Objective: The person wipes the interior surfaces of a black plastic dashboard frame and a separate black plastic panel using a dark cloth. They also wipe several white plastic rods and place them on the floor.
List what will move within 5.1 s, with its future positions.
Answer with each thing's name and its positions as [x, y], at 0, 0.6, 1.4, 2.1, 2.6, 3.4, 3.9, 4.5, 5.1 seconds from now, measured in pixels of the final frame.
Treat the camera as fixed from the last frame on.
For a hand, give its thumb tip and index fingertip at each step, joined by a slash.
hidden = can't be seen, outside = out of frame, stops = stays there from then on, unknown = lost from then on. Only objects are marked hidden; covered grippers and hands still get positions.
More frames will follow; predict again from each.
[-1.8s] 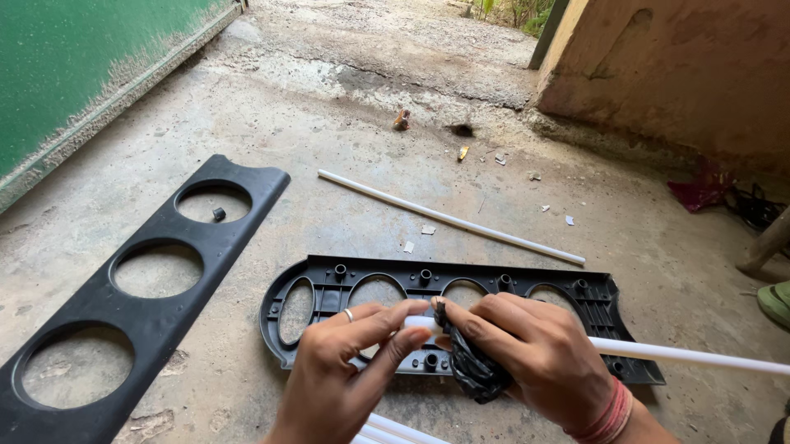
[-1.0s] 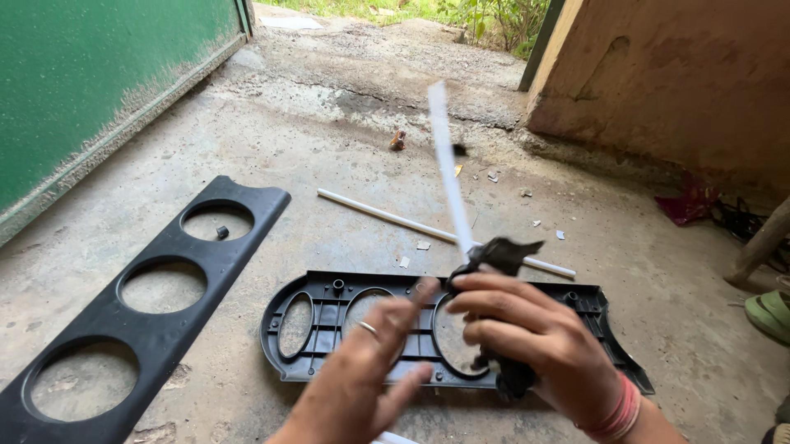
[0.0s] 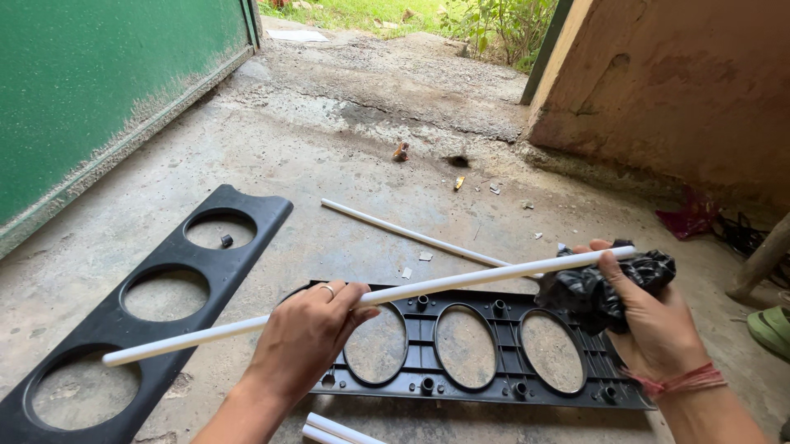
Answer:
white plastic rod: [370, 297] [317, 310] [338, 288] [403, 279] [401, 278] [401, 284] stops
dark crumpled cloth: [602, 290] [543, 322] [546, 324] [590, 311] [586, 308] [581, 313] [574, 312] [575, 312] [566, 310]
left hand: [374, 312]/[355, 304] [369, 316]/[340, 318] [308, 303]/[266, 297] [274, 284]/[233, 284] [278, 283]/[244, 279] [281, 286]/[247, 284] [285, 289]/[247, 289] [290, 294]/[254, 295] [308, 290]/[275, 294]
right hand: [610, 261]/[591, 256] [530, 332]/[505, 288] [525, 332]/[531, 316] [544, 323]/[557, 310] [544, 323]/[554, 303] [544, 325]/[556, 306] [538, 326]/[547, 305] [542, 326]/[549, 304] [539, 322]/[540, 301]

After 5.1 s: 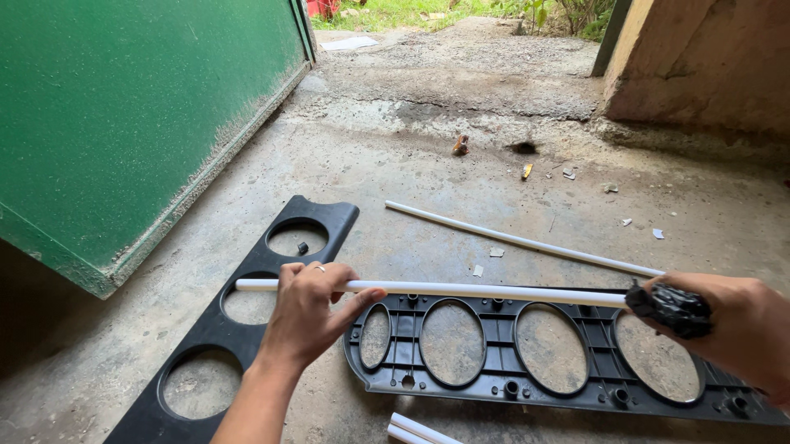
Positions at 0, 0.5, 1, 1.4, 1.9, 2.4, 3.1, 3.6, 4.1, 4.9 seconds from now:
white plastic rod: [475, 291] [465, 285] [472, 286] [479, 298] [462, 316] [465, 320] [487, 313] [493, 325] [471, 322] [506, 338]
dark crumpled cloth: [673, 308] [703, 293] [697, 294] [705, 297] [699, 305] [641, 325] [664, 308] [635, 322] [672, 315] [623, 339]
left hand: [385, 297]/[354, 302] [390, 293]/[354, 304] [397, 297]/[362, 304] [405, 309]/[363, 324] [409, 327]/[359, 339] [418, 333]/[374, 341] [430, 332]/[379, 340] [440, 339]/[392, 346] [432, 339]/[384, 344] [449, 353]/[410, 356]
right hand: [639, 323]/[638, 298] [665, 309]/[679, 292] [677, 312]/[693, 293] [706, 313]/[700, 290] [683, 314]/[690, 298] [632, 322]/[637, 318] [639, 306]/[654, 304] [609, 316]/[631, 318] [647, 321]/[653, 316] [618, 338]/[610, 325]

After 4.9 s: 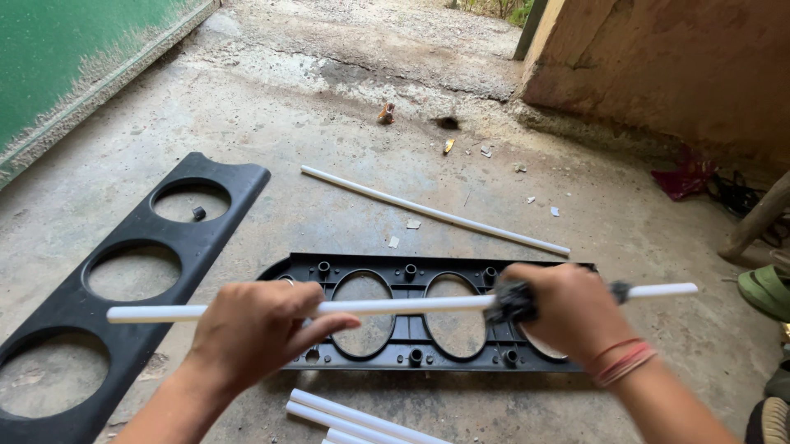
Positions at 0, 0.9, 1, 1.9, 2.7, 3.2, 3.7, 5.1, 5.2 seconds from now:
white plastic rod: [407, 305] [381, 288] [358, 280] [402, 294] [389, 287] [389, 289] [471, 277] [400, 301] [386, 289]
dark crumpled cloth: [512, 303] [520, 280] [561, 264] [527, 284] [548, 286] [551, 280] [586, 272] [486, 305] [494, 303]
left hand: [347, 322]/[305, 326] [334, 306]/[299, 305] [319, 300]/[280, 298] [347, 313]/[318, 311] [333, 302]/[302, 300] [338, 309]/[304, 309] [283, 277]/[268, 296] [285, 256]/[269, 260] [252, 241]/[239, 247]
right hand: [508, 303]/[503, 291] [512, 283]/[514, 276] [542, 268]/[547, 261] [516, 282]/[516, 278] [516, 305]/[520, 290] [533, 293]/[538, 283] [565, 284]/[568, 276] [481, 325]/[483, 295] [501, 324]/[510, 306]

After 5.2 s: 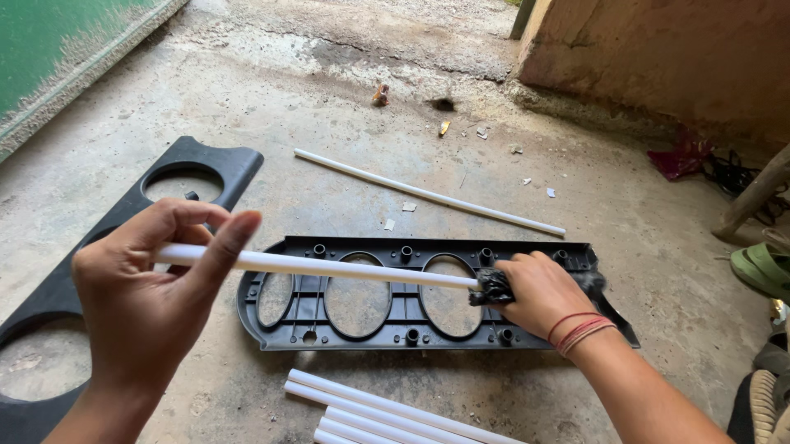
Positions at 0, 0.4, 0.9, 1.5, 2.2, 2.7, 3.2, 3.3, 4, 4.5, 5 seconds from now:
white plastic rod: [383, 274] [392, 274] [397, 292] [396, 290] [399, 289] stops
dark crumpled cloth: [492, 286] [456, 295] [511, 280] [505, 311] [516, 306] [537, 320] [457, 303] [497, 312] [506, 307] [417, 306] [478, 310]
left hand: [243, 225]/[231, 232] [247, 225]/[248, 249] [284, 247]/[281, 281] [276, 238]/[264, 273] [272, 234]/[258, 274] [270, 235]/[259, 272] [271, 230]/[257, 271] [270, 230]/[255, 268] [273, 233]/[261, 271] stops
right hand: [499, 307]/[508, 289] [438, 319]/[436, 273] [493, 252]/[509, 253] [504, 306]/[488, 279] [528, 314]/[511, 293] [541, 311]/[534, 295] [462, 315]/[452, 298] [499, 306]/[491, 285] [511, 305]/[493, 276] [431, 318]/[408, 279] [486, 308]/[467, 288]

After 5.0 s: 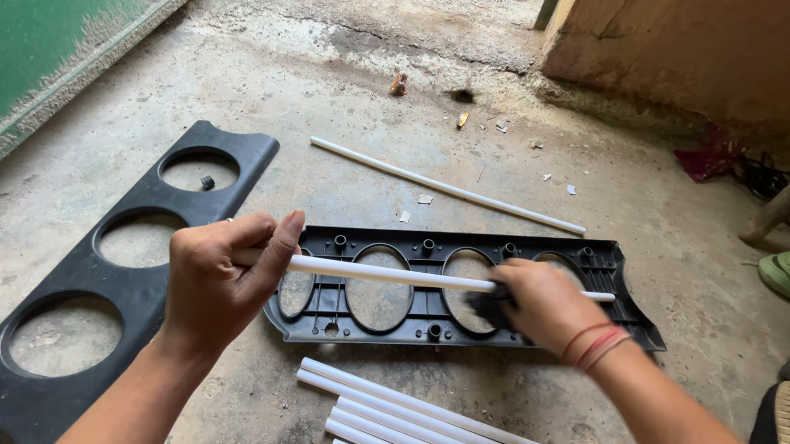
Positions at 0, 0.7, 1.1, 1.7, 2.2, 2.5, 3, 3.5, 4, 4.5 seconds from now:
dark crumpled cloth: [494, 305] [496, 307] [508, 303] [460, 298] [467, 299] [496, 303] [433, 308] [419, 316] [501, 310] [483, 304]
left hand: [297, 219]/[280, 260] [299, 220]/[286, 255] [299, 220]/[286, 253] [292, 215]/[278, 248] [302, 215]/[287, 253] [301, 216]/[283, 254] [310, 231]/[301, 259] [305, 232]/[298, 266] [306, 229]/[294, 267] [294, 225]/[284, 259]
right hand: [501, 304]/[483, 282] [502, 310]/[489, 279] [505, 315]/[499, 277] [455, 323]/[441, 275] [469, 306]/[451, 272] [504, 308]/[494, 285] [445, 321]/[415, 277] [439, 325]/[407, 277] [507, 313]/[485, 280] [489, 309]/[465, 277]

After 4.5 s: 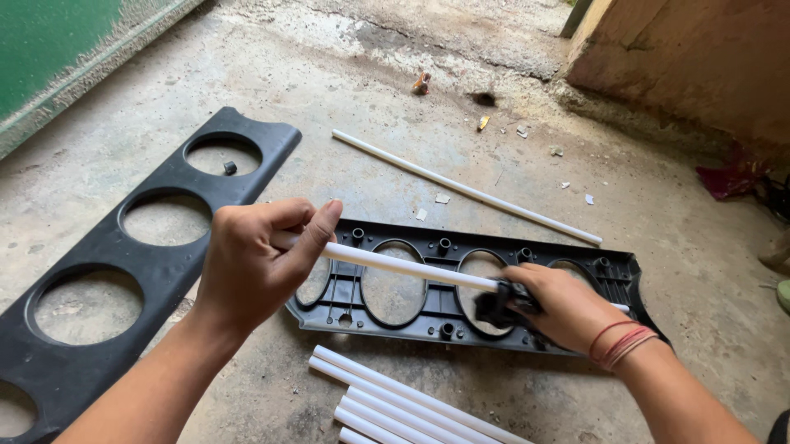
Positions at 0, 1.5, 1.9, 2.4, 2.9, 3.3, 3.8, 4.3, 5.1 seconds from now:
white plastic rod: [451, 277] [547, 236] [577, 267] [574, 253] [588, 250] [580, 253] [592, 268] [628, 260] [569, 259]
dark crumpled cloth: [505, 305] [583, 253] [491, 291] [501, 264] [519, 257] [514, 264] [514, 281] [451, 297] [413, 349]
small black plastic socket piece: [230, 166] [230, 166] [230, 166] [230, 166] [230, 166] [248, 164] [289, 161] [350, 306] [342, 294]
left hand: [336, 212]/[322, 245] [327, 214]/[335, 220] [426, 289]/[435, 268] [331, 215]/[324, 208] [260, 181]/[248, 164] [255, 170]/[247, 170] [302, 171]/[299, 168] [352, 309]/[346, 297] [344, 299]/[343, 289]
right hand: [511, 310]/[488, 277] [577, 250]/[569, 230] [504, 290]/[472, 253] [504, 270]/[478, 222] [538, 283]/[504, 234] [520, 279]/[499, 239] [523, 293]/[499, 264] [449, 300]/[450, 287] [394, 342]/[386, 319]

